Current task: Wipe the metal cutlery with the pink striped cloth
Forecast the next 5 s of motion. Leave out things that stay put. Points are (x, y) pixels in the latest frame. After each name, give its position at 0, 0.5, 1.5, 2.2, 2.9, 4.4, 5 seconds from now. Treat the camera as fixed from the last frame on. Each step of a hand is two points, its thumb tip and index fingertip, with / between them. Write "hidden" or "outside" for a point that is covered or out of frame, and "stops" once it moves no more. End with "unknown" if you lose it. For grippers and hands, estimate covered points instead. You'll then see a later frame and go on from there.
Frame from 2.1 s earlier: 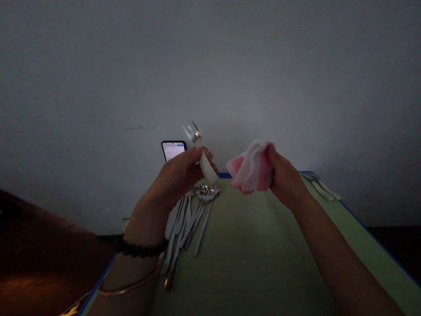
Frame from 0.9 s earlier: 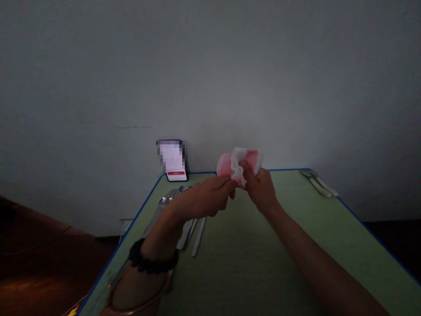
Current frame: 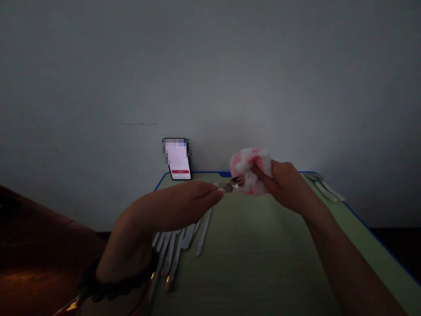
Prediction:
pink and white striped cloth: (251, 170) (246, 214) (244, 213) (244, 213) (244, 213) (244, 213) (224, 210)
white-handled fork: (224, 187) (225, 172) (246, 169) (306, 188) (312, 184) (315, 187) (315, 187)
left hand: (227, 195)/(218, 212) (228, 180)/(225, 189) (246, 172)/(244, 178) (304, 197)/(293, 182) (315, 186)/(297, 175) (277, 187)/(276, 181) (205, 197)/(200, 195)
right hand: (256, 168)/(254, 174) (246, 202)/(239, 186) (252, 174)/(249, 192) (315, 199)/(311, 189) (322, 189)/(317, 182) (300, 201)/(296, 187) (236, 220)/(230, 208)

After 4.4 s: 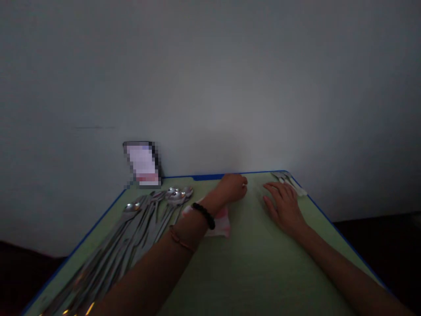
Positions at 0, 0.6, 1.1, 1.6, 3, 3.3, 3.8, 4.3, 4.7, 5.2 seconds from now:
pink and white striped cloth: (217, 223) (190, 216) (192, 201) (203, 192) (200, 192) (201, 188) (232, 154) (186, 229) (207, 184) (203, 174)
long metal spoon: hidden hidden hidden hidden (172, 191) (174, 187) (170, 191) (177, 188) (183, 185) (187, 180)
left hand: (247, 189)/(247, 182) (169, 204)/(165, 203) unknown
right hand: (266, 200)/(263, 187) (202, 226)/(197, 214) (194, 218)/(194, 196) (220, 187)/(215, 191) (198, 193)/(201, 172) (213, 182)/(200, 177) (245, 144)/(229, 146) (186, 228)/(183, 228) (204, 179)/(204, 182) (205, 171)/(199, 169)

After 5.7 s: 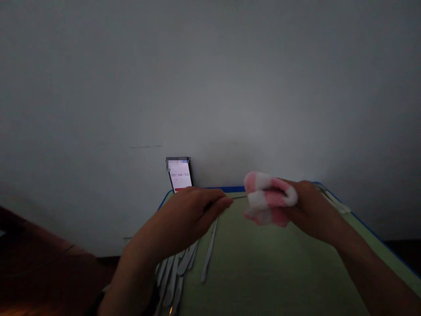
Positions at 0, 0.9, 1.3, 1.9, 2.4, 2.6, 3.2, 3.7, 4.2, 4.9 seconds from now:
pink and white striped cloth: (268, 198) (265, 186) (254, 225) (260, 210) (273, 268) (270, 249) (271, 192) (277, 180) (273, 181) (277, 210)
long metal spoon: (237, 197) (230, 191) (226, 214) (233, 207) (238, 203) (240, 202) (245, 197) (253, 205) (256, 205) (237, 201)
left hand: (232, 205)/(227, 215) (224, 205)/(214, 220) (228, 218)/(212, 232) (231, 209)/(213, 227) (254, 246)/(237, 261) (250, 238)/(236, 254) (239, 204)/(235, 219) (247, 216)/(242, 231) (256, 216)/(254, 224) (203, 209)/(194, 224)
right hand: (273, 202)/(263, 203) (270, 186)/(258, 177) (262, 223)/(250, 223) (260, 203)/(252, 206) (271, 260)/(274, 272) (269, 249)/(272, 258) (275, 183)/(263, 202) (288, 168)/(277, 182) (281, 175)/(272, 192) (277, 205)/(263, 203)

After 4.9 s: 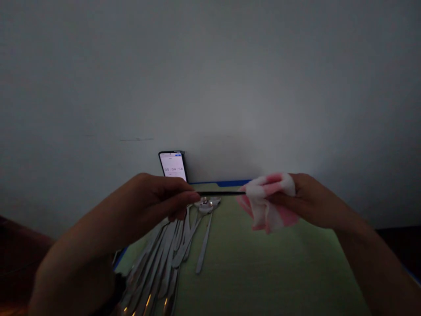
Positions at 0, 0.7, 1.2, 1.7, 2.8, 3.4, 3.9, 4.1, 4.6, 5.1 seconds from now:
pink and white striped cloth: (268, 201) (245, 191) (264, 183) (262, 203) (256, 203) (240, 235) (239, 229) (240, 229) (257, 223) (255, 227)
long metal spoon: (230, 193) (235, 213) (228, 175) (226, 186) (258, 181) (234, 207) (234, 214) (233, 214) (236, 206) (238, 196)
left hand: (195, 201)/(187, 216) (227, 236)/(216, 249) (192, 188)/(183, 205) (194, 182)/(186, 197) (218, 198)/(218, 207) (227, 209)/(209, 223) (223, 202)/(205, 224) (216, 203)/(198, 224) (217, 194)/(215, 202) (229, 196)/(223, 210)
right hand: (268, 196)/(256, 194) (255, 185)/(251, 203) (269, 172)/(260, 170) (264, 193)/(254, 187) (252, 193)/(250, 211) (232, 222)/(236, 234) (237, 227)/(239, 222) (245, 227)/(236, 219) (254, 218)/(252, 217) (244, 200)/(247, 190)

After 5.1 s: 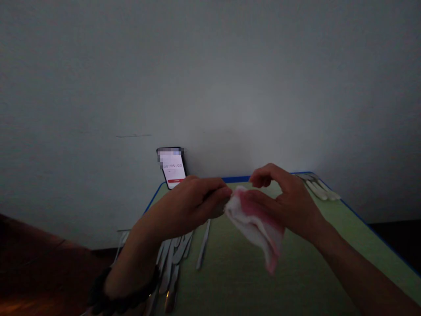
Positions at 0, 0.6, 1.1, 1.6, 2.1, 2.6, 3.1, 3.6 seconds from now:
pink and white striped cloth: (257, 224) (242, 211) (246, 207) (235, 218) (238, 208) (239, 218) (267, 250) (279, 224)
long metal spoon: (238, 193) (232, 197) (232, 197) (226, 199) (230, 198) (233, 203) (242, 210) (238, 194)
left hand: (229, 193)/(223, 207) (224, 186)/(216, 199) (223, 185)/(218, 199) (222, 184)/(219, 199) (224, 182)/(216, 199) (234, 182)/(229, 200) (243, 193)/(233, 210) (213, 181)/(206, 199)
right hand: (245, 197)/(247, 186) (244, 200)/(242, 199) (248, 199)/(239, 194) (234, 210)/(235, 203) (245, 208)/(232, 190) (241, 212)/(241, 207) (244, 218)/(254, 225) (259, 207)/(258, 204)

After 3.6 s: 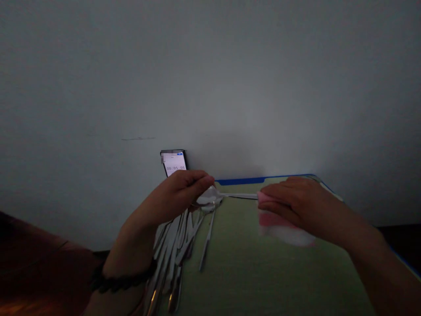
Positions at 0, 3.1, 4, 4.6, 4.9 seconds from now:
pink and white striped cloth: (282, 225) (263, 208) (258, 218) (262, 202) (259, 205)
long metal spoon: (241, 196) (252, 231) (249, 236) (257, 228) (257, 233)
left hand: (217, 183)/(210, 200) (263, 220)/(262, 233) (255, 235)/(251, 243) (258, 235)/(263, 252) (263, 243)/(268, 251)
right hand: (261, 208)/(261, 205) (259, 193)/(253, 190) (264, 203)/(258, 213) (271, 193)/(258, 198) (265, 199)/(259, 208)

